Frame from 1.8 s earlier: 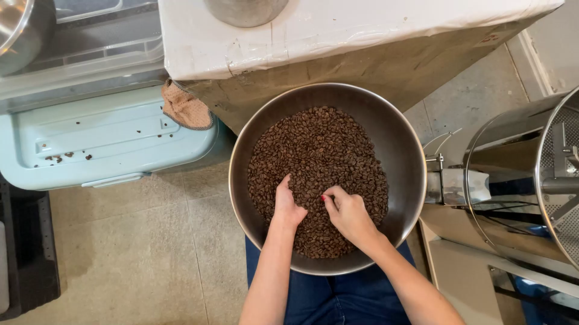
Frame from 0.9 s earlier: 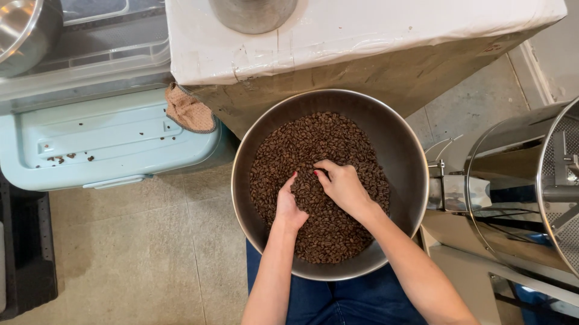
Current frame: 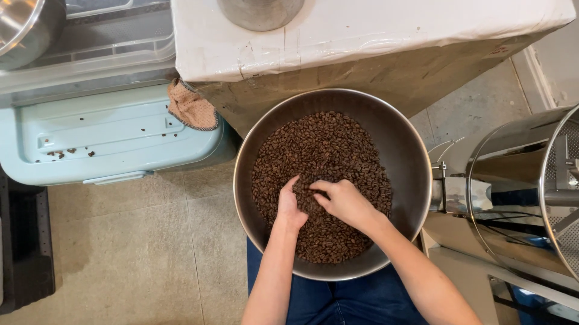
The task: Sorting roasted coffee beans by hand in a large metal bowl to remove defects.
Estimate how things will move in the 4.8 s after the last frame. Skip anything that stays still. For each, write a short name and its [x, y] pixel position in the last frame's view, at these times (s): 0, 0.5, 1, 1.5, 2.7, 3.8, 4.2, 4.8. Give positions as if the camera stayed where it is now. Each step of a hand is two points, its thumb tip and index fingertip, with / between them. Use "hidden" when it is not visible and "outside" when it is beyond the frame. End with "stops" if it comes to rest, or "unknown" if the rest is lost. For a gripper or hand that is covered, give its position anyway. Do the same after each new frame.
handful of roasted coffee beans: [307, 193] [309, 193] [310, 192] [310, 191] [311, 192] [308, 199] [310, 204] [311, 204]
left hand: [305, 176]/[314, 173] [300, 175]/[314, 175] [302, 170]/[316, 176] [302, 169]/[318, 175] [307, 170]/[320, 173] [296, 183]/[313, 182] [306, 186]/[315, 189] [306, 187]/[320, 187]
right hand: [318, 195]/[311, 190] [363, 185]/[361, 176] [343, 185]/[336, 182] [333, 184]/[327, 179] [325, 174]/[313, 172] [365, 179]/[359, 192] [354, 204]/[344, 202] [347, 208]/[337, 205]

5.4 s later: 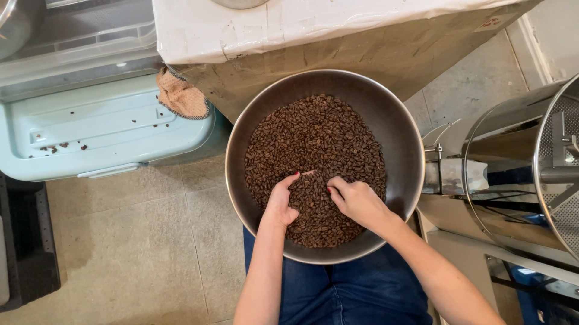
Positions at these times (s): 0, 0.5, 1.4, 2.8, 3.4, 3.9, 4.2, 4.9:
handful of roasted coffee beans: [305, 190] [305, 188] [304, 188] [302, 184] [309, 173] stops
left hand: [299, 173]/[310, 175] [297, 175]/[310, 174] [300, 171]/[310, 174] [294, 170]/[305, 166] [298, 152]/[295, 158] [303, 144]/[296, 156] [303, 137]/[296, 152] [300, 141]/[294, 155]
right hand: [334, 188]/[330, 189] [356, 183]/[348, 194] [327, 190]/[323, 195] [335, 194]/[331, 202] [349, 173]/[338, 174] [345, 165]/[337, 163] [332, 163]/[329, 160] [338, 155]/[333, 160]

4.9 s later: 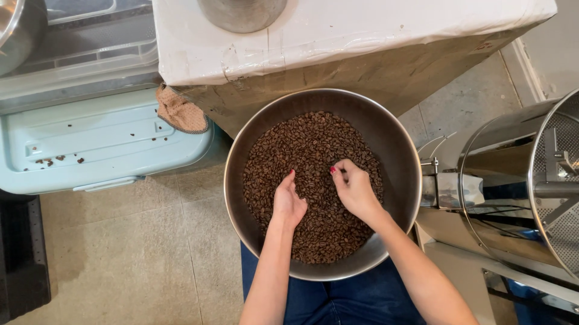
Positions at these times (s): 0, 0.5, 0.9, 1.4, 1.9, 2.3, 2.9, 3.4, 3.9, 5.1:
handful of roasted coffee beans: hidden hidden hidden hidden hidden hidden [321, 211] [315, 209] [303, 209] [298, 214]
left hand: [299, 158]/[293, 170] [292, 169]/[291, 176] [288, 168]/[295, 169] [290, 174]/[295, 166] [292, 189]/[293, 174] [290, 218]/[274, 203] [286, 182]/[294, 187] [285, 185]/[300, 183] [291, 191]/[303, 182] [291, 194]/[300, 186]
right hand: [337, 170]/[332, 175] [348, 167]/[342, 171] [341, 151]/[332, 148] [278, 8]/[265, 2] unknown

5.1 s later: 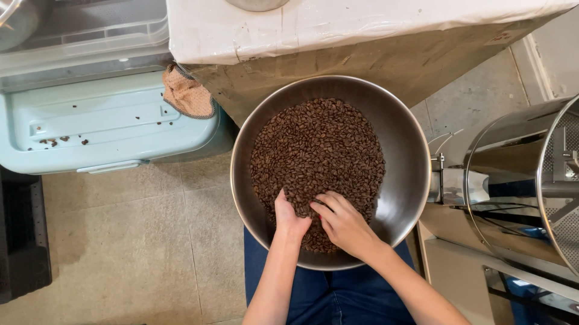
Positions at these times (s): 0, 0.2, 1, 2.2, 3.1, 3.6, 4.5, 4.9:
right hand: [323, 214]/[311, 205] [333, 216]/[330, 211] [315, 192]/[311, 184] [329, 183]/[318, 179] [326, 180]/[315, 179] [329, 186]/[324, 187] [349, 202]/[334, 177] [346, 205]/[333, 179]

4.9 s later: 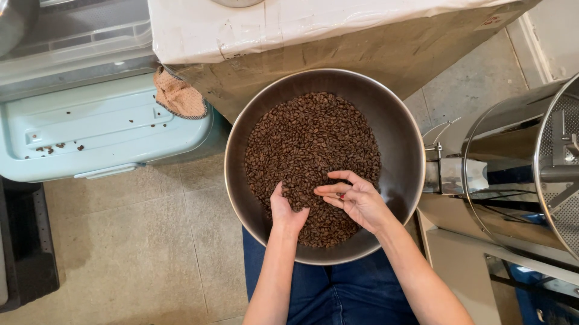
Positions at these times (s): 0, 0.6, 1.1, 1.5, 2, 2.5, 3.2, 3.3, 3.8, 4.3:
right hand: [342, 199]/[327, 174] [343, 186]/[337, 174] [317, 203]/[314, 201] [325, 197]/[319, 196] [328, 171]/[319, 167] [320, 169]/[318, 170] [330, 176]/[320, 174] [326, 178]/[318, 174] [332, 175]/[325, 170] [333, 175]/[325, 171]

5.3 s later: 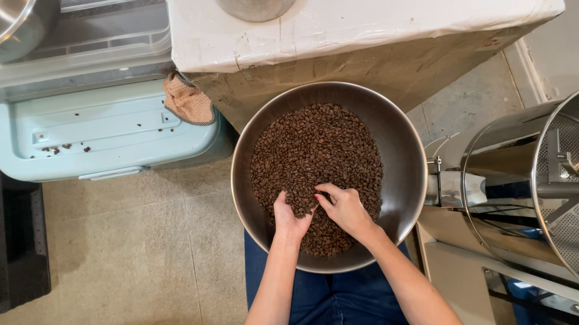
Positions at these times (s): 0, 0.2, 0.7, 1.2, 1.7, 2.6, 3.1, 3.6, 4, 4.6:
right hand: [321, 197]/[315, 191] [317, 202]/[310, 197] [329, 155]/[323, 148] [306, 172]/[298, 167] [288, 172]/[285, 167] [345, 169]/[337, 175] [325, 133]/[319, 129] [328, 129]/[323, 129] [351, 144]/[339, 150] [309, 177]/[303, 167]

